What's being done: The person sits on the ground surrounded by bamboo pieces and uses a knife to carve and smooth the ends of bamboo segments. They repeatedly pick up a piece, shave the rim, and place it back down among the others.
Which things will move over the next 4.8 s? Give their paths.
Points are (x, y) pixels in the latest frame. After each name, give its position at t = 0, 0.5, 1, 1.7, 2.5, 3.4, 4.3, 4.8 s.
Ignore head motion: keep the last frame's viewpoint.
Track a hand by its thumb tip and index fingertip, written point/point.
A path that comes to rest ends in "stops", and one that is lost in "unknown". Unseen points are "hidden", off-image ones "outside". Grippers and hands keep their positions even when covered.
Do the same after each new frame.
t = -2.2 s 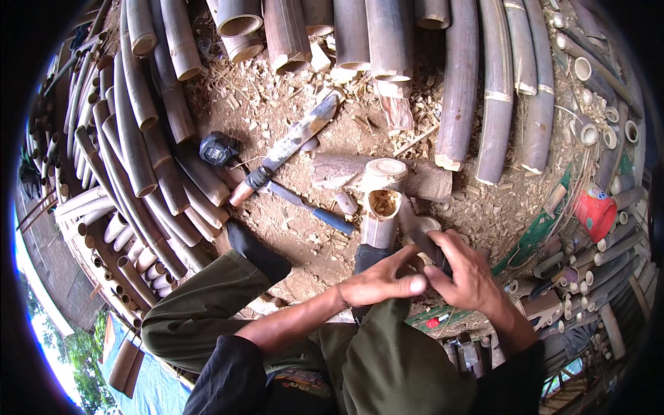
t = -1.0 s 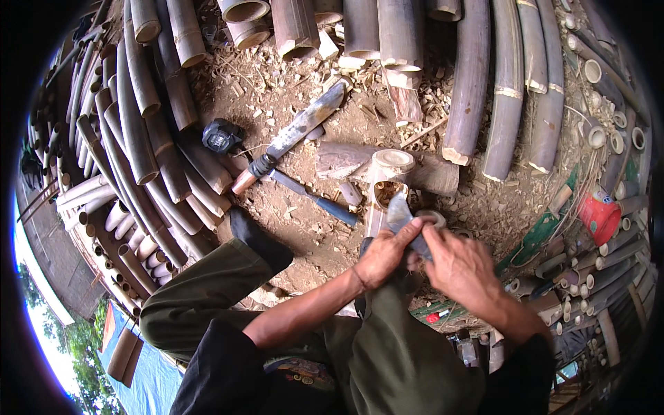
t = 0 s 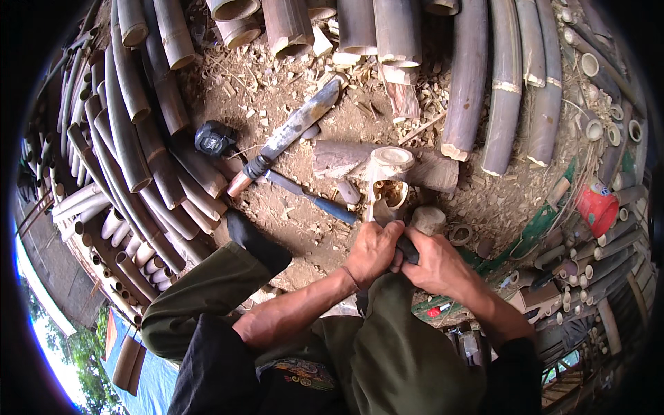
curved carving knife with dark wooden handle: (405, 245) (394, 240) (432, 183) (438, 166) (341, 224) (356, 240) (345, 236) (388, 243)
left hand: (400, 225)/(398, 253) (389, 231)/(388, 225) (393, 186)/(410, 199) (375, 184)/(408, 197) (299, 232)/(308, 216) (329, 252)/(332, 237) (313, 253)/(322, 235) (385, 271)/(378, 241)
right hand: (401, 259)/(404, 242) (386, 251)/(395, 229) (418, 213)/(423, 212) (407, 198)/(413, 188) (369, 225)/(349, 218) (375, 221)/(362, 218) (371, 229)/(358, 227) (388, 219)/(384, 227)

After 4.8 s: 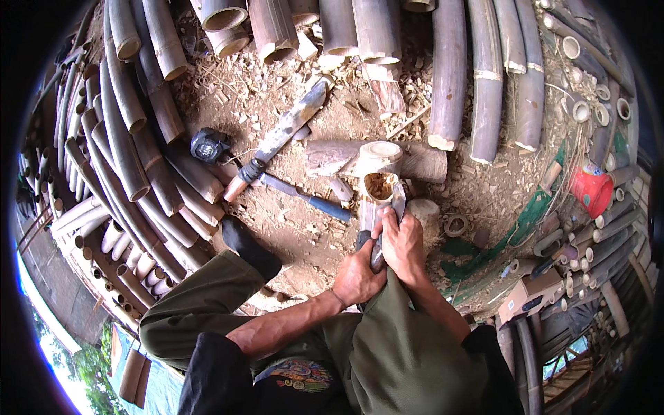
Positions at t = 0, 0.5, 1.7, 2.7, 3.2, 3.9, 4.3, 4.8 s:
curved carving knife with dark wooden handle: (385, 237) (346, 192) (421, 218) (416, 206) (419, 129) (443, 262) (455, 199) (464, 193)
left hand: (383, 264)/(375, 236) (308, 192)/(312, 189) (411, 202)/(429, 210) (412, 199)/(418, 218) (371, 175)/(405, 185) (434, 292)/(427, 257) (395, 209)/(360, 181) (401, 203)/(371, 180)
right hand: (383, 212)/(380, 220) (371, 190)/(353, 181) (437, 229)/(437, 214) (427, 216)/(425, 197) (397, 164)/(404, 163) (437, 258)/(438, 237) (442, 197)/(446, 193) (458, 185)/(461, 177)

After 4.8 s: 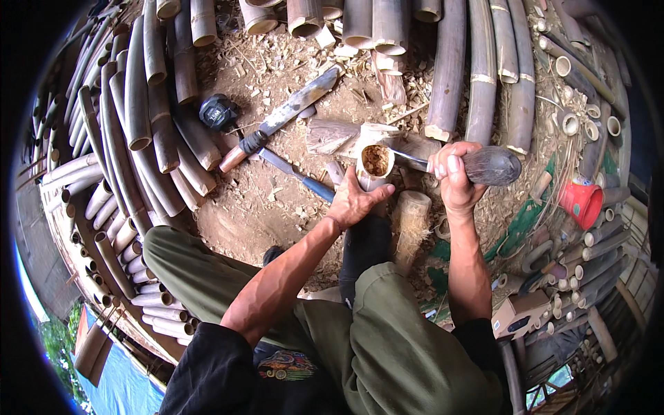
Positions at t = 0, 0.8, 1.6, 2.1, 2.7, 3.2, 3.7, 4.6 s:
curved carving knife with dark wooden handle: (456, 166) (460, 159) (390, 239) (397, 234) (389, 239) (386, 233) (384, 214) (416, 124)
left hand: (393, 189)/(364, 170) (390, 188)/(370, 165) (386, 189)/(376, 167) (398, 184)/(369, 168) (375, 189)/(372, 165) (380, 182)/(375, 167) (382, 182)/(367, 163) (386, 163)/(368, 171)
right hand: (450, 157)/(453, 152) (467, 139)/(462, 148) (373, 257)/(371, 248) (384, 247)/(383, 241) (377, 260)/(374, 249) (377, 251)/(374, 242) (371, 237)/(370, 231) (399, 116)/(404, 114)

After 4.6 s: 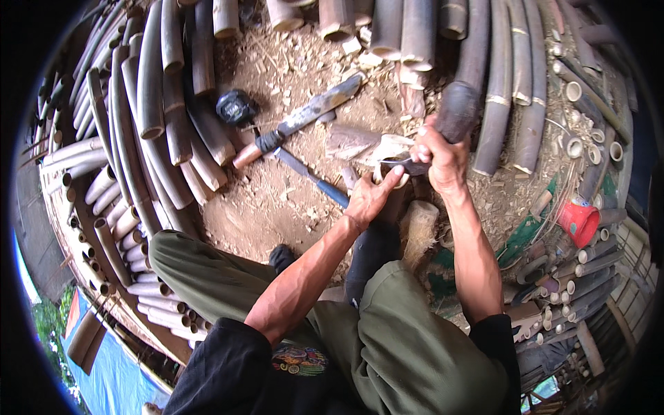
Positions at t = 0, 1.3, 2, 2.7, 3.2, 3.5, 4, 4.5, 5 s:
curved carving knife with dark wooden handle: (438, 143) (472, 255) (472, 255) (472, 255) (468, 240) (466, 233) (462, 223) (470, 251) (420, 221)
long bamboo tube with a pale node ring: (498, 99) (460, 86) (545, 306) (490, 367) (477, 384) (458, 360) (325, 154) (279, 182) (276, 174)
frayed wooden club mallet: (419, 231) (419, 231) (419, 231) hidden hidden (545, 387) (417, 224) stops
right hand: (421, 133)/(426, 131) (392, 264)/(402, 206) (419, 277)/(447, 264) outside outside (499, 402)/(522, 357) (460, 230)/(454, 229) (479, 238)/(476, 236) (411, 237)/(417, 212)

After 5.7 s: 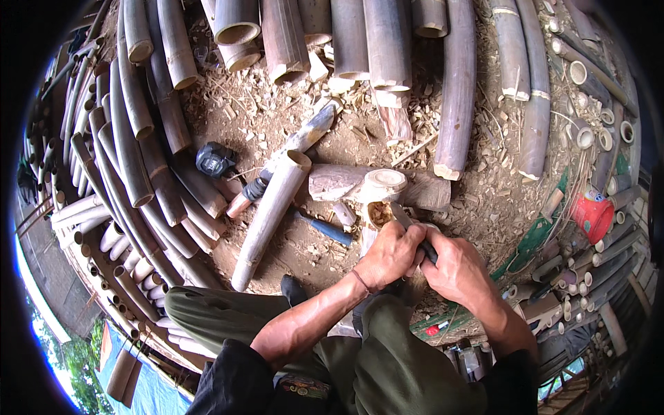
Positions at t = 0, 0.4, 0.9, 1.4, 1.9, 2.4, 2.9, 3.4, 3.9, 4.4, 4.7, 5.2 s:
curved carving knife with dark wooden handle: (420, 241) (420, 221) (417, 231) (401, 252) (398, 258) (404, 252) (382, 261) (406, 273) (336, 242) (349, 261) (336, 245) (337, 254)
left hand: (421, 228)/(420, 253) (397, 211)/(416, 219) (410, 232)/(432, 231) (405, 241)/(416, 239) (401, 248)/(411, 245) (402, 239)/(421, 248) (382, 245)/(379, 251) (395, 311)/(378, 247) (294, 258)/(303, 241) (325, 278)/(326, 262) (293, 260)/(302, 241) (301, 265)/(306, 251)
right hand: (423, 257)/(425, 236) (415, 244)/(420, 233) (433, 258)/(433, 241) (411, 281)/(412, 244) (408, 284)/(410, 257) (419, 275)/(421, 253) (372, 277)/(380, 244) (392, 277)/(396, 262) (364, 246)/(340, 242) (370, 260)/(356, 255) (357, 242)/(336, 239) (363, 249)/(344, 243)

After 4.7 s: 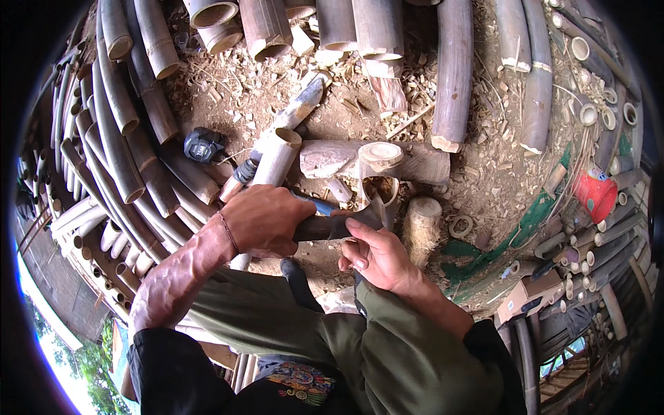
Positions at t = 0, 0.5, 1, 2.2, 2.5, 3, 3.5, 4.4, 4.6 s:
curved carving knife with dark wooden handle: (330, 226) (331, 236) (379, 249) (393, 230) (408, 144) (389, 250) (478, 270) outside hidden
long bamboo tube with a pale node ring: (271, 173) (271, 173) (271, 173) (271, 173) (271, 173) (271, 173) (253, 212) outside outside
left hand: (289, 242)/(297, 222) (297, 248)/(302, 232) (377, 281)/(372, 257) (427, 226)/(443, 220) (416, 207)/(430, 216) (387, 227)/(371, 229) (278, 197)/(256, 153) unknown
right hand: (355, 220)/(332, 218) (361, 227)/(341, 222) (381, 232)/(382, 235) (445, 244)/(439, 216) (442, 233)/(441, 216) (367, 247)/(376, 230) (472, 226)/(491, 210) (428, 322)/(458, 303) (452, 373)/(494, 354)

